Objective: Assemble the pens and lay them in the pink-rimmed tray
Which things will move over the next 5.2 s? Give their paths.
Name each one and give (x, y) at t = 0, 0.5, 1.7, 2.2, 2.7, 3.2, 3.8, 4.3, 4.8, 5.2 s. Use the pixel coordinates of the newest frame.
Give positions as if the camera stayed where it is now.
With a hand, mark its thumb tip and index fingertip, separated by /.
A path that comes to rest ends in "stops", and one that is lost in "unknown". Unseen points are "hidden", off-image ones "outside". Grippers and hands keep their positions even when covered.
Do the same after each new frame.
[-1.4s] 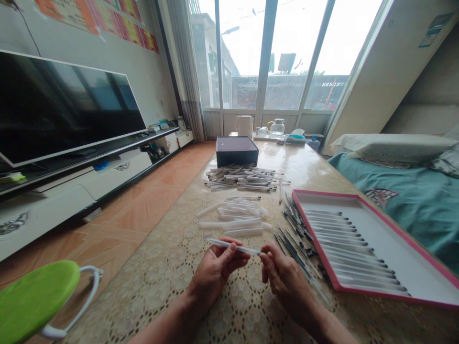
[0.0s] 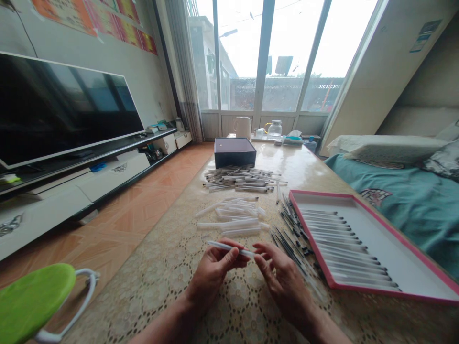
translucent white pen: (232, 248) (316, 200) (299, 230) (307, 227) (263, 268) (251, 268) (251, 274) (275, 245) (310, 202) (316, 208)
clear pen cap: hidden hidden (265, 226) (265, 221) (231, 253) (233, 258) (240, 268) (261, 237) hidden hidden
left hand: (239, 252)/(243, 251) (238, 246)/(241, 247) (261, 233)/(269, 238) (269, 224)/(272, 225) (232, 246)/(232, 248) (236, 250)/(234, 258) (244, 260)/(243, 270) (242, 255)/(245, 245) (234, 244)/(237, 246) (234, 245)/(235, 247)
right hand: (257, 257)/(252, 256) (324, 216)/(318, 211) (297, 241)/(293, 243) (301, 240)/(297, 243) (266, 276)/(266, 283) (265, 281)/(264, 287) (265, 284)/(268, 299) (288, 258)/(283, 260) (316, 204)/(313, 205) (315, 204)/(308, 204)

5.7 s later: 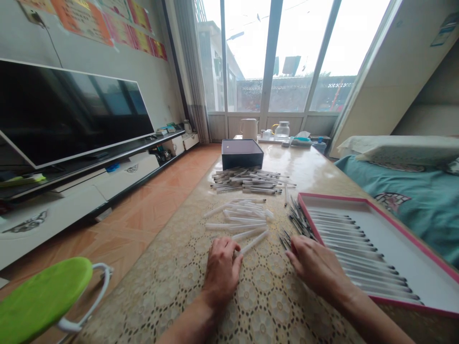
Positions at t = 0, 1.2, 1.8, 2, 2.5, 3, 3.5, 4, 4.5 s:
translucent white pen: (253, 243) (258, 254) (227, 242) (229, 244) (237, 243) (239, 246) (242, 248) (244, 250) (246, 250)
thin black pen refill: hidden (277, 242) (266, 257) (265, 259) (243, 243) hidden hidden hidden hidden
left hand: (240, 255)/(245, 253) (242, 249)/(239, 249) (222, 234)/(229, 238) (227, 234)/(233, 240) (236, 244)/(238, 241) (239, 245)/(240, 243) (244, 247)/(245, 244) (247, 250)/(248, 247) (247, 250)/(249, 248)
right hand: (292, 251)/(294, 255) (279, 251)/(278, 264) (277, 270)/(275, 274) (274, 269)/(273, 275) (305, 246)/(294, 250) (310, 246)/(308, 253) (275, 256)/(273, 254) (272, 260)/(270, 259) (273, 259)/(271, 263)

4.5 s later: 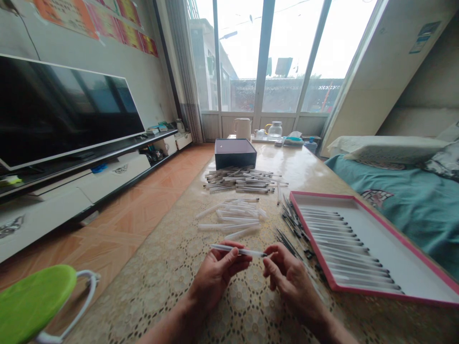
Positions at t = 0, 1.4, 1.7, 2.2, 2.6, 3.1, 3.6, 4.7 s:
translucent white pen: (238, 250) (240, 252) (241, 252) (242, 253) (248, 264) (268, 245) (269, 244) (259, 269)
clear pen cap: hidden hidden hidden hidden hidden hidden (219, 210) (228, 250)
left hand: (239, 250)/(242, 248) (241, 251)/(243, 250) (241, 252)/(244, 250) (243, 253)/(246, 252) (255, 265)/(256, 257) (219, 224)/(226, 221) (218, 218)/(222, 217) (230, 247)/(230, 244)
right hand: (265, 258)/(263, 262) (267, 258)/(265, 269) (267, 258)/(268, 276) (266, 260)/(271, 284) (260, 270)/(255, 268) (274, 255)/(275, 267) (275, 255)/(273, 264) (265, 279)/(263, 284)

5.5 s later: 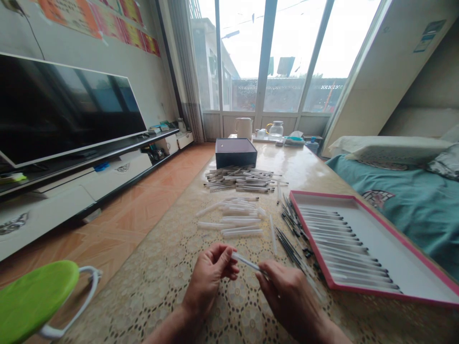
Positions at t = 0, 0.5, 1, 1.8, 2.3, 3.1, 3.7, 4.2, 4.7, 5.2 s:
translucent white pen: (250, 264) (250, 267) (269, 246) (314, 204) (317, 206) stops
translucent white pen: (273, 233) (273, 233) (273, 233) (273, 233) (273, 233) (273, 233) (273, 233) (273, 233) (272, 234) (225, 246)
thin black pen refill: hidden hidden hidden hidden hidden hidden hidden hidden (301, 235) (264, 253)
clear pen cap: (234, 255) (239, 261) (255, 238) hidden hidden hidden hidden hidden hidden hidden
clear pen cap: hidden hidden hidden hidden (272, 214) (262, 252) (252, 251) stops
left hand: (235, 249)/(236, 253) (240, 259)/(239, 263) (239, 251)/(240, 241) (242, 249)/(244, 252) (244, 251)/(244, 252) (246, 258)/(245, 255) (246, 260)/(245, 259) (261, 298)/(267, 296) (273, 241)/(274, 247) (219, 241)/(221, 240)
right hand: (260, 275)/(262, 283) (263, 273)/(266, 286) (279, 260)/(282, 276) (318, 207)/(312, 208) (276, 215)/(273, 216) (265, 253)/(265, 255) (280, 242)/(280, 240) (294, 253)/(292, 255) (297, 239)/(298, 243) (272, 260)/(269, 262)

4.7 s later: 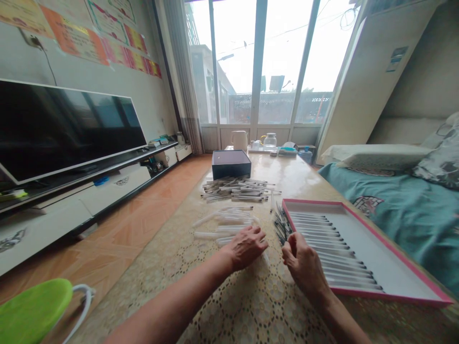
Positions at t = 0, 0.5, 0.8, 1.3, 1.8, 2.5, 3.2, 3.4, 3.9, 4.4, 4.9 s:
translucent white pen: (260, 240) (218, 252) (212, 252) (214, 252) (220, 248) (223, 247) stops
thin black pen refill: (289, 241) (254, 258) (251, 263) (250, 261) (253, 259) (250, 257) hidden hidden hidden hidden hidden
small black pen end plug: hidden hidden hidden hidden hidden hidden hidden (272, 210) (263, 211) (254, 252) (252, 253)
left hand: (265, 248)/(265, 254) (213, 249)/(215, 248) (214, 250)/(217, 252) (218, 249)/(219, 252) (223, 246)/(225, 248) (230, 246)/(231, 248) (229, 247)/(228, 246) (230, 247)/(229, 246) (232, 245)/(231, 247) stops
right hand: (286, 245)/(287, 249) (261, 265)/(260, 267) (259, 269)/(257, 272) (261, 270)/(259, 271) (264, 266)/(264, 272) (262, 264)/(263, 268) (271, 237)/(271, 242) (275, 215)/(272, 218) (263, 213)/(262, 216) (255, 254)/(256, 259) (252, 257)/(251, 256)

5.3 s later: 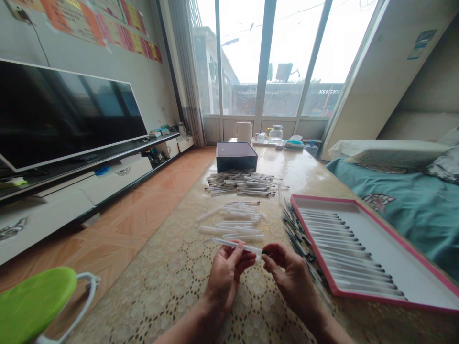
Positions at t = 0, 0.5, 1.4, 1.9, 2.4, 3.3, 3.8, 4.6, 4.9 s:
translucent white pen: (237, 246) (242, 248) (243, 249) (242, 248) (243, 248) (245, 249) (262, 238) (269, 244) (262, 254)
clear pen cap: (257, 257) (257, 257) (257, 257) (257, 257) (257, 257) (257, 257) (257, 257) (243, 241) (242, 240)
left hand: (246, 245)/(243, 245) (250, 249)/(246, 248) (250, 248)/(246, 248) (248, 247)/(245, 247) (250, 248)/(247, 248) (252, 249)/(249, 249) (252, 253)/(253, 246) (247, 241)/(244, 232) (241, 236)/(239, 238)
right hand: (263, 256)/(262, 255) (269, 251)/(268, 272) (270, 254)/(270, 277) (265, 257)/(264, 262) (269, 255)/(270, 275) (270, 255)/(272, 277) (275, 253)/(269, 262) (277, 256)/(272, 258) (272, 266)/(274, 275)

